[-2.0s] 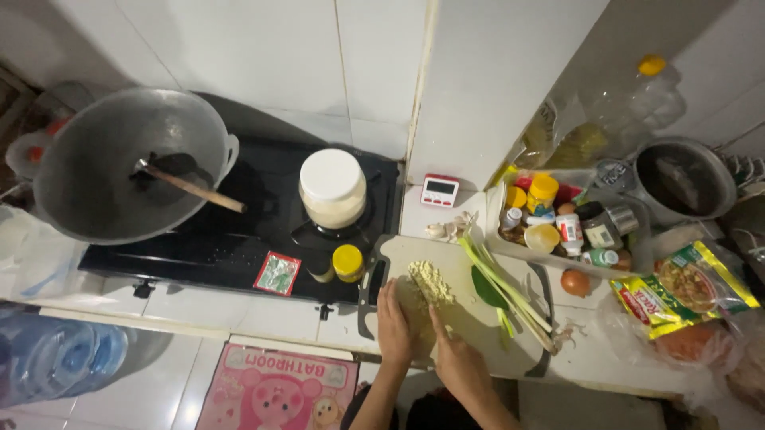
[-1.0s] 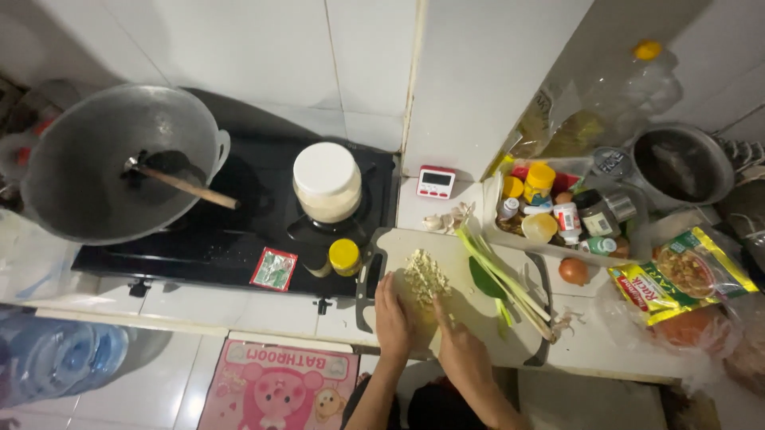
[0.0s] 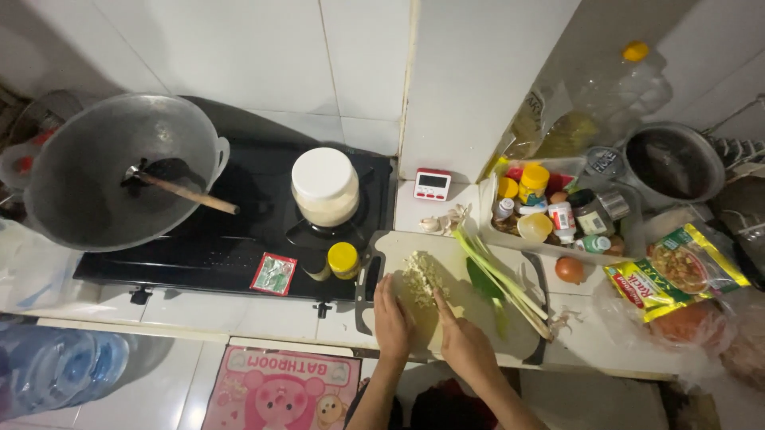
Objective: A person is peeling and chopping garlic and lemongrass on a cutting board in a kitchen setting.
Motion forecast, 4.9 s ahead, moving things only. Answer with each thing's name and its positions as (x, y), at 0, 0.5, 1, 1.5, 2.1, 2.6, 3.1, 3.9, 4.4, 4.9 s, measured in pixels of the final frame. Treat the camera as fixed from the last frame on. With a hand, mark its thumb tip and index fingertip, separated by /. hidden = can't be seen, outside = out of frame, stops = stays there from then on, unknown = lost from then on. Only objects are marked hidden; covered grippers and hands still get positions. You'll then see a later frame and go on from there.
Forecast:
kitchen knife: (435, 293) (439, 295) (429, 299) (446, 301) (453, 315) (459, 309) (467, 312) (466, 299) (475, 294) (460, 318)
left hand: (395, 299)/(392, 277) (396, 300)/(393, 276) (397, 302)/(392, 276) (429, 324)/(440, 298) (433, 296)/(436, 273) (456, 325)/(463, 297) (429, 290)/(423, 263) (408, 287)/(420, 276) (408, 304)/(411, 287) (415, 301)/(417, 280)
right hand: (446, 331)/(438, 288) (451, 335)/(441, 290) (442, 338)/(428, 299) (449, 320)/(449, 287) (464, 334)/(462, 302) (472, 331)/(474, 321) (488, 343)/(487, 328) (476, 318)/(477, 311) (483, 312)/(483, 306) (472, 346)/(470, 336)

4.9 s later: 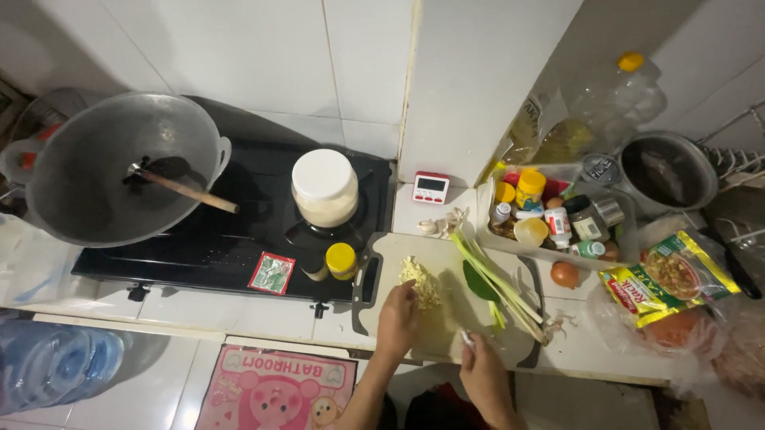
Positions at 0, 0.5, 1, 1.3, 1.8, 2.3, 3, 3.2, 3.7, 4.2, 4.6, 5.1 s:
kitchen knife: (457, 320) (437, 314) (443, 307) (451, 309) (445, 318) (444, 316) (498, 322) (488, 319) (465, 323) (444, 314) (450, 309) (435, 312)
onion (whole, then one half): (564, 275) (564, 275) (564, 275) (564, 275) (564, 275) (564, 275) (564, 275) (564, 275) (476, 281) (400, 286) (399, 297) (384, 304)
left hand: (411, 302)/(414, 281) (377, 290)/(373, 272) (388, 290)/(393, 254) (414, 283)/(418, 259) (397, 280)/(398, 257) (402, 277)/(396, 264) (458, 309)/(464, 312) (463, 299)/(467, 279) (424, 294)/(426, 269) (410, 292)/(393, 273) (415, 304)/(430, 289) (397, 303)/(381, 286)
right hand: (467, 349)/(466, 339) (452, 342)/(453, 337) (459, 333)/(458, 355) (464, 336)/(460, 359) (461, 346)/(450, 356) (464, 350)/(458, 355) (495, 349)/(502, 341) (487, 348)/(491, 344) (464, 348)/(462, 353) (447, 340)/(451, 366) (458, 337)/(452, 351) (446, 336)/(448, 341)

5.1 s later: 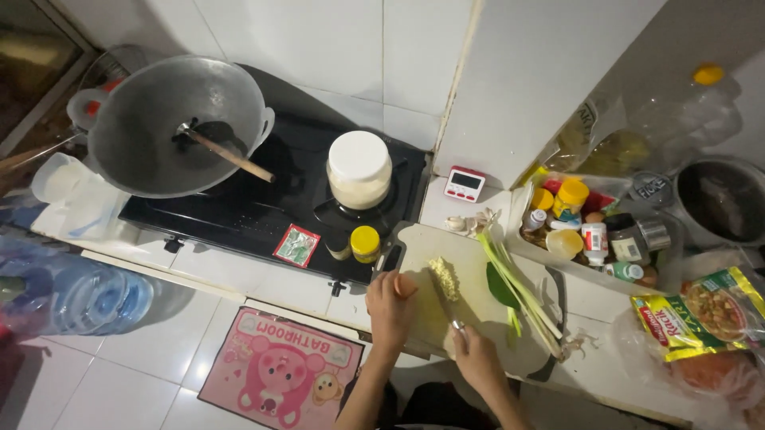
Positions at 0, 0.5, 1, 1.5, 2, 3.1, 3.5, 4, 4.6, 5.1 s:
kitchen knife: (447, 308) (449, 305) (439, 314) (435, 311) (430, 299) (426, 304) (436, 289) (456, 259) (471, 280) (491, 288)
onion (whole, then one half): (404, 285) (413, 285) (414, 270) (408, 245) (410, 254) (392, 280) (390, 288) (395, 285) (436, 274) (479, 277)
onion half: hidden hidden hidden hidden hidden hidden hidden hidden (415, 283) (433, 279)
left hand: (411, 293)/(397, 273) (423, 299)/(418, 278) (422, 298)/(416, 282) (422, 297)/(417, 284) (421, 296)/(418, 283) (418, 306)/(413, 288) (422, 309)/(414, 287) (424, 312)/(416, 286) (409, 293)/(412, 281) (424, 286)/(433, 269)
right hand: (456, 333)/(456, 339) (456, 336)/(459, 343) (445, 345)/(452, 358) (439, 346)/(449, 352) (434, 326)/(441, 330) (427, 322)/(432, 325) (432, 318)/(445, 335) (430, 297)/(431, 289) (461, 285)/(449, 280) (492, 289)/(481, 277)

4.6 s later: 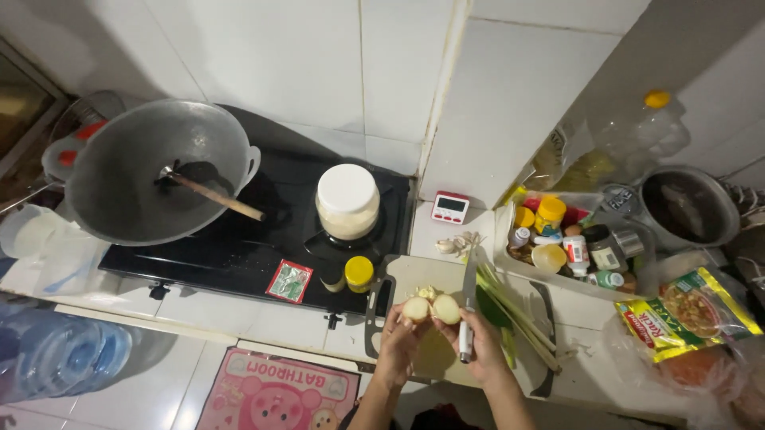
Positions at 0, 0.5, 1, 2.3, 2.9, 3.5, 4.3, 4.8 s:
kitchen knife: (469, 301) (489, 307) (499, 312) (449, 309) (455, 332) (429, 336) (445, 332) (441, 325)
onion (whole, then one half): (446, 309) (479, 307) (477, 326) (422, 314) (418, 322) (424, 327) (428, 332) (432, 332)
onion half: (415, 309) (432, 305) hidden hidden (472, 309) stops
left hand: (410, 320)/(412, 307) (425, 313)/(431, 294) (463, 320)/(464, 291) (421, 315)/(419, 301) (411, 316)/(410, 317) (427, 328)/(427, 326) (428, 331)/(429, 316) (439, 336)/(437, 321)
right hand: (460, 307)/(447, 303) (490, 309)/(478, 297) (485, 325)/(472, 315) (453, 343)/(460, 308) (460, 353)/(447, 326) (444, 364)/(440, 329) (452, 356)/(442, 327) (452, 352)/(449, 328)

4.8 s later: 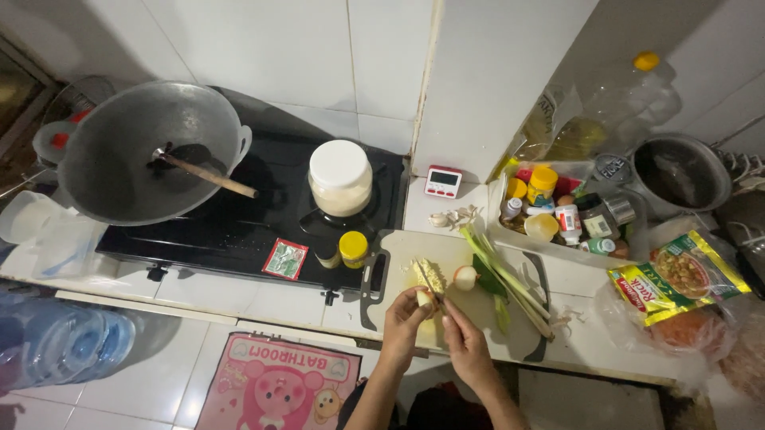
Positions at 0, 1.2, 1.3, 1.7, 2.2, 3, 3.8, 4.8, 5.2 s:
kitchen knife: (435, 296) (429, 296) (428, 294) (430, 287) (442, 284) (428, 283) (425, 278) (443, 277) (448, 274)
onion (whole, then one half): (426, 301) (428, 290) (428, 289) (432, 290) (437, 295) (425, 285) (422, 280) (428, 283) (434, 286)
left hand: (432, 304)/(430, 290) (433, 297)/(437, 279) (433, 296)/(436, 276) (438, 295)/(439, 276) (436, 304)/(439, 284) (432, 291)/(435, 272) (424, 278)/(431, 267) (427, 280)/(434, 266) (445, 288)/(449, 266)
right hand: (446, 321)/(443, 299) (443, 319)/(442, 292) (440, 318)/(440, 292) (442, 311)/(442, 295) (449, 302)/(443, 300) (441, 308)/(438, 289) (440, 302)/(437, 280) (454, 288)/(436, 273) (458, 285)/(443, 272)

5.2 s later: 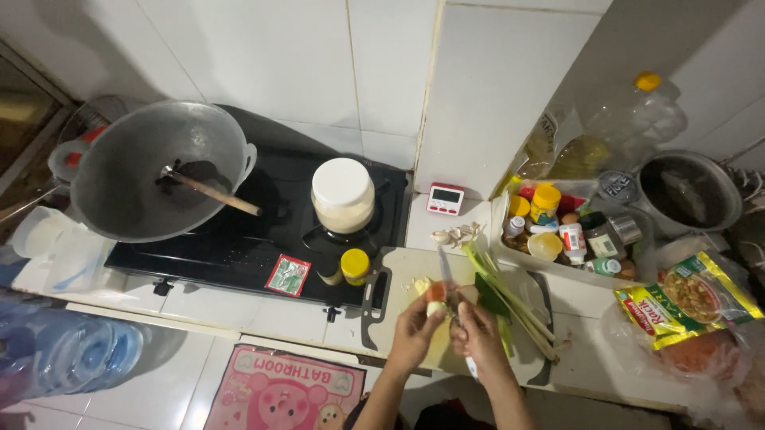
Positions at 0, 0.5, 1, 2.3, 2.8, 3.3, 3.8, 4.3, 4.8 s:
kitchen knife: (451, 294) (452, 288) (476, 240) (425, 324) (432, 327) (432, 327) (424, 320) (424, 315) (427, 329)
onion (whole, then one half): (436, 307) (438, 311) (423, 300) (388, 308) (408, 311) stops
orange-brown onion skin: (438, 291) (446, 296) (473, 244) (467, 224) stops
left hand: (447, 309)/(451, 286) (447, 313)/(440, 301) (427, 301)/(422, 290) (400, 320)/(386, 297) (414, 321)/(406, 303) (417, 325)/(413, 304) (413, 322)/(415, 306) (411, 320)/(410, 306) (407, 319)/(410, 306)
right hand: (461, 305)/(446, 291) (464, 307)/(451, 295) (479, 240)/(469, 249) (435, 351)/(434, 338) (444, 361)/(446, 362) (441, 365)/(450, 371) (431, 353)/(437, 356) (428, 347)/(437, 345) (436, 368)/(446, 373)

